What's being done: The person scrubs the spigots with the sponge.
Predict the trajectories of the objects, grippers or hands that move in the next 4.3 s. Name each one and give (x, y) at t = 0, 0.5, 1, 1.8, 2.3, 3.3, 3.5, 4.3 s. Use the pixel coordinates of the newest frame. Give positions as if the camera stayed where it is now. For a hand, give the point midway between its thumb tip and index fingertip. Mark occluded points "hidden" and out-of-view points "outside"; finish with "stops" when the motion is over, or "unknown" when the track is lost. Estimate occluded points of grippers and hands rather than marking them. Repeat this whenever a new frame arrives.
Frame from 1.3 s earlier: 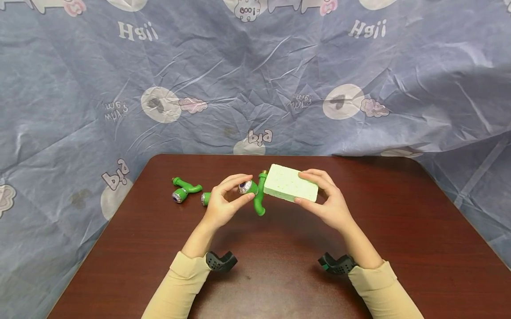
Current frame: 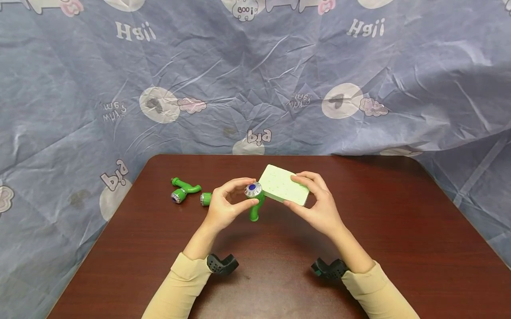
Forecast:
light green sponge: (284, 184) (283, 186) (277, 197) (278, 201) (281, 192) (285, 184) (280, 191) (271, 215)
green spigot with chrome cap: (257, 196) (252, 192) (246, 187) (245, 191) (250, 187) (250, 190) (248, 189) (245, 187)
left hand: (261, 192) (256, 186) (251, 183) (253, 189) (253, 186) stops
right hand: (294, 191) (295, 192) (290, 202) (290, 205) (293, 198) (296, 191) (293, 198) (284, 218)

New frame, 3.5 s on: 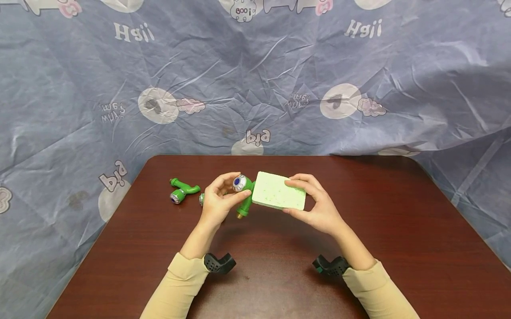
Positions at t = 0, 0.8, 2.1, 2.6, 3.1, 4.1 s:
light green sponge: (279, 191) (269, 215) (267, 222) (271, 219) (293, 203) (285, 190)
green spigot with chrome cap: (247, 190) (243, 187) (248, 194) (248, 193) (249, 194) (255, 198)
left hand: (250, 184) (249, 185) (256, 196) (257, 195) (259, 190) (266, 198)
right hand: (291, 198) (282, 218) (281, 222) (284, 220) (307, 206) (299, 196)

